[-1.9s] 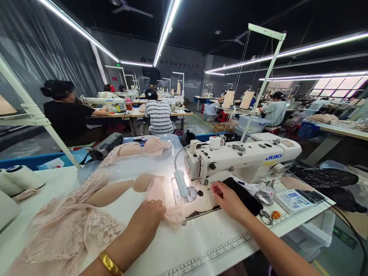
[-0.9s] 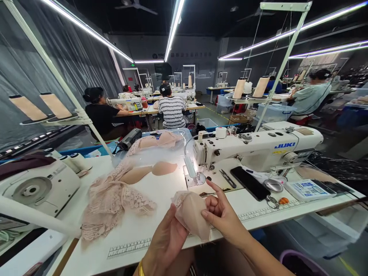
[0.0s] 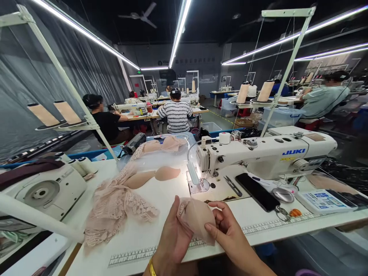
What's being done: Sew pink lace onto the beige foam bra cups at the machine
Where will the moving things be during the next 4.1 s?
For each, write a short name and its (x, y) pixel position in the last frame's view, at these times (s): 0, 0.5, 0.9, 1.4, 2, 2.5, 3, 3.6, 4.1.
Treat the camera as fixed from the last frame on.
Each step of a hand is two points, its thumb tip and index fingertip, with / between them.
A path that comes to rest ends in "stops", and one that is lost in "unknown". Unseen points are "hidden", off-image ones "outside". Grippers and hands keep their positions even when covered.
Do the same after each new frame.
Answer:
beige foam bra cup with pink lace: (196, 219) (197, 217) (198, 217) (199, 216) (201, 211) (200, 207) (201, 204) stops
left hand: (182, 196)/(190, 203) (190, 199)/(193, 202) (191, 199)/(193, 201) (192, 196)/(195, 199) (195, 222)/(196, 227) (197, 213)/(195, 215) (200, 210)/(197, 213) stops
right hand: (208, 223)/(208, 207) (210, 220)/(208, 204) (210, 216)/(210, 202) (210, 215)/(209, 202) (209, 193)/(205, 198) (217, 187)/(214, 190) (217, 183)/(215, 186) (215, 183)/(215, 187) (211, 192)/(206, 193)

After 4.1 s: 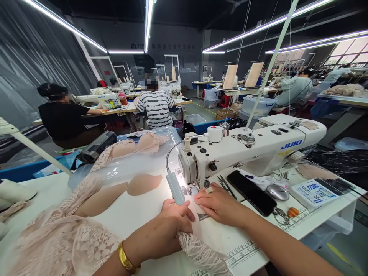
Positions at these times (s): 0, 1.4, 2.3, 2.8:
beige foam bra cup with pink lace: (193, 230) (193, 225) stops
left hand: (190, 241)/(185, 248) (189, 237)/(186, 244) (188, 237)/(184, 244) (185, 235)/(185, 245)
right hand: (201, 206)/(196, 207) (203, 199)/(196, 197) (204, 190)/(200, 193) (205, 204)/(196, 206)

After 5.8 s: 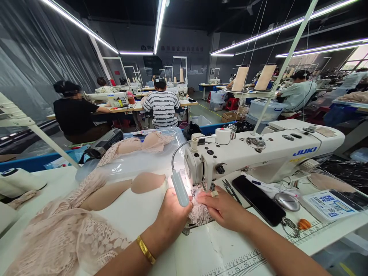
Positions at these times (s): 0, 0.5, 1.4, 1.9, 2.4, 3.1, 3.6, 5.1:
beige foam bra cup with pink lace: (197, 209) (197, 213) (196, 210) (196, 211) (196, 214) (192, 225) (188, 234) (182, 237)
dark metal thread snips: (231, 191) (231, 191) (231, 191) (231, 191) (231, 191) (231, 191) (210, 214) (198, 219)
left hand: (188, 208)/(194, 212) (182, 214)/(189, 219) (176, 213)/(190, 210) (178, 212)/(192, 209) unknown
right hand: (211, 205)/(198, 203) (211, 212)/(205, 219) (209, 206)/(202, 209) (209, 207)/(200, 209) (209, 213)/(199, 216) (220, 211)/(215, 207) (217, 214)/(211, 213) (194, 222)/(191, 216)

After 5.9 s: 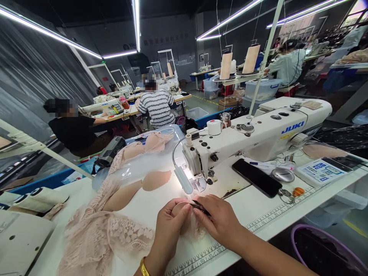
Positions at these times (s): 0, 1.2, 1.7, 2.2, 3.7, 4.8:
dark metal thread snips: (200, 207) (195, 203) (193, 206) (191, 208) (201, 206) (203, 207)
right hand: (198, 210)/(195, 204) (197, 205)/(193, 201) (200, 207)/(192, 202) (199, 206)/(192, 203) (198, 205)/(196, 205) (198, 208)/(205, 212)

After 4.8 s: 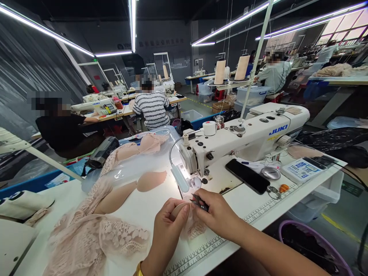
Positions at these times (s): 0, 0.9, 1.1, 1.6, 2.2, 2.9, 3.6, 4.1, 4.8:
beige foam bra cup with pink lace: (192, 219) (194, 214) (196, 213) (199, 215) (201, 222) (199, 216) (198, 216) (199, 224) (199, 244)
dark metal thread snips: (200, 202) (208, 198) (212, 194) (225, 187) stops
left hand: (188, 205)/(189, 210) (191, 208)/(190, 216) (191, 207)/(190, 215) (186, 204)/(186, 211) (192, 211)/(189, 218) (184, 205)/(183, 212) (185, 206)/(183, 214) (199, 217)/(189, 200) (198, 226)/(199, 227)
right hand: (195, 206)/(201, 209) (206, 199)/(206, 197) (207, 197)/(208, 192) (207, 206)/(203, 202) (199, 211)/(208, 210) (210, 202)/(209, 200) (198, 197)/(203, 203) (204, 201)/(205, 210) (207, 209)/(209, 217)

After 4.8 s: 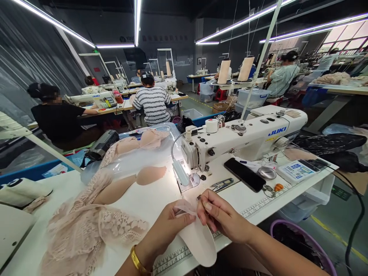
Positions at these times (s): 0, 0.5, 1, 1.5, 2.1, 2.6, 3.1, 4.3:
beige foam bra cup with pink lace: (197, 234) (193, 230) (194, 222) (199, 221) (192, 220) (188, 228) (184, 218) (181, 216)
left hand: (197, 217)/(198, 219) (194, 208)/(188, 212) (187, 200)/(186, 204) (197, 211)/(194, 201) (188, 200)/(186, 209) (180, 197)/(183, 204) (166, 192)/(171, 188) (169, 188)/(172, 190)
right hand: (206, 202)/(207, 209) (207, 209)/(212, 216) (208, 213)/(207, 219) (204, 202)/(208, 213) (203, 207)/(219, 216) (199, 214)/(213, 228) (215, 207)/(232, 217) (230, 254)/outside

